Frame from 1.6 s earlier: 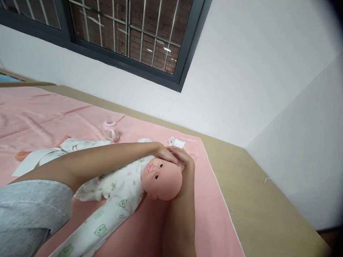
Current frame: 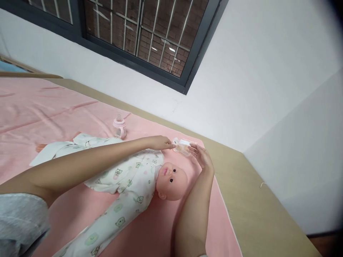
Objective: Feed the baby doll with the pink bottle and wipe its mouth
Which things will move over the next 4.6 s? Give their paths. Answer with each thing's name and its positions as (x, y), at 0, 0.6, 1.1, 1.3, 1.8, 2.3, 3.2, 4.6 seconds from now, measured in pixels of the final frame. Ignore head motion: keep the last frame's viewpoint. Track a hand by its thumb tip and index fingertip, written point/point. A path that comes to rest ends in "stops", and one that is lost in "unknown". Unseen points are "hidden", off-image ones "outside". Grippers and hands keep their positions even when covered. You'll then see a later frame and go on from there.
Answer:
white wipe: (184, 143) (180, 151) (170, 152) (165, 153) (159, 146) (156, 161) (158, 175) (163, 167)
left hand: (178, 146)/(169, 151) (175, 146)/(179, 138) (169, 155)/(169, 153) (167, 154)/(166, 155) (161, 145)/(163, 145) (159, 160)/(151, 160) (156, 171)/(153, 168) (160, 164)/(164, 167)
right hand: (196, 145)/(192, 146) (183, 149)/(185, 143) (175, 147)/(173, 140) (171, 146)/(168, 138) (160, 142)/(167, 119) (179, 140)/(181, 131) (180, 153)/(177, 151) (179, 153)/(177, 151)

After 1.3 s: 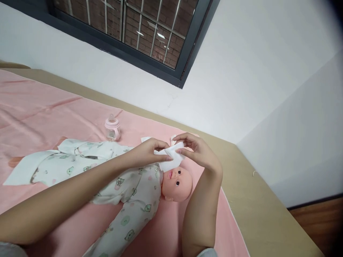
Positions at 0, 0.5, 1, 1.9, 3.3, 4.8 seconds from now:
white wipe: (170, 156) (164, 150) (162, 167) (164, 179) (168, 169) (172, 170)
left hand: (173, 159)/(171, 159) (169, 150)/(169, 150) (167, 166)/(157, 166) (161, 175)/(158, 174) (165, 168)/(169, 170) (167, 169)/(173, 173)
right hand: (177, 150)/(173, 140) (166, 146)/(171, 120) (182, 140)/(183, 130) (181, 152)/(178, 149) stops

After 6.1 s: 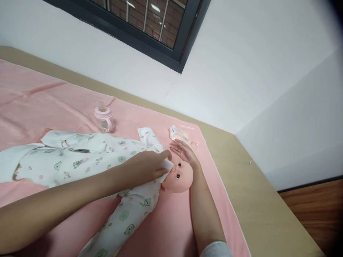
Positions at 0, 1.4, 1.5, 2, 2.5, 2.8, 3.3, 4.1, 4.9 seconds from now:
white wipe: (165, 169) (163, 179) (163, 179) (161, 177) (163, 169) (164, 167) (167, 165) (167, 173) (166, 162)
left hand: (163, 168)/(168, 163) (164, 168)/(167, 167) (164, 168)/(167, 167) (162, 166)/(166, 165) (162, 162)/(165, 162) (161, 161)/(165, 162) (161, 160)/(170, 164) (168, 164)/(170, 167) (166, 155)/(167, 154)

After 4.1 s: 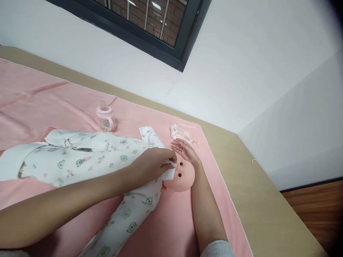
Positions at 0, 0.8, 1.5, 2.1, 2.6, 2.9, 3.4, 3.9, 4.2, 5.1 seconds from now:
pink baby bottle: (106, 117) (106, 117) (106, 117) (106, 117) (106, 117) (106, 117) (106, 117) (105, 117) (104, 117) (114, 103)
white wipe: (168, 172) (168, 161) (157, 139) (158, 142) (183, 142) (187, 133) (181, 132) stops
clear bottle cap: (196, 143) (196, 143) hidden hidden hidden hidden hidden (196, 145) (196, 145) (204, 141)
left hand: (169, 163)/(172, 165) (168, 154)/(168, 153) (158, 136)/(160, 140) (158, 134)/(160, 137) (124, 96)/(126, 100) (101, 85)/(103, 90) (102, 99)/(92, 91) unknown
right hand: (180, 143)/(177, 140) (180, 143)/(177, 140) (177, 141)/(173, 133) (166, 142)/(163, 140) (191, 143)/(186, 138) (191, 135)/(190, 129) (193, 135)/(192, 132) (195, 146)/(203, 141) (194, 147)/(202, 143) (200, 139)/(204, 140)

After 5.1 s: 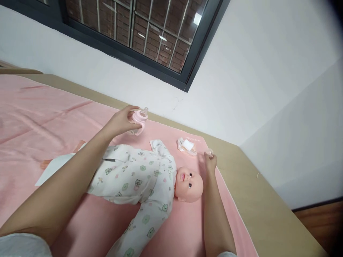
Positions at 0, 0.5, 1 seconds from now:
pink baby bottle: (138, 121) (174, 142) (176, 143)
clear bottle cap: (209, 153) (200, 137) (187, 139)
left hand: (141, 126)/(140, 109) (171, 150)/(176, 125) (176, 153)/(179, 128)
right hand: (205, 151)/(209, 152) (194, 145)/(202, 129) (176, 151)/(186, 132)

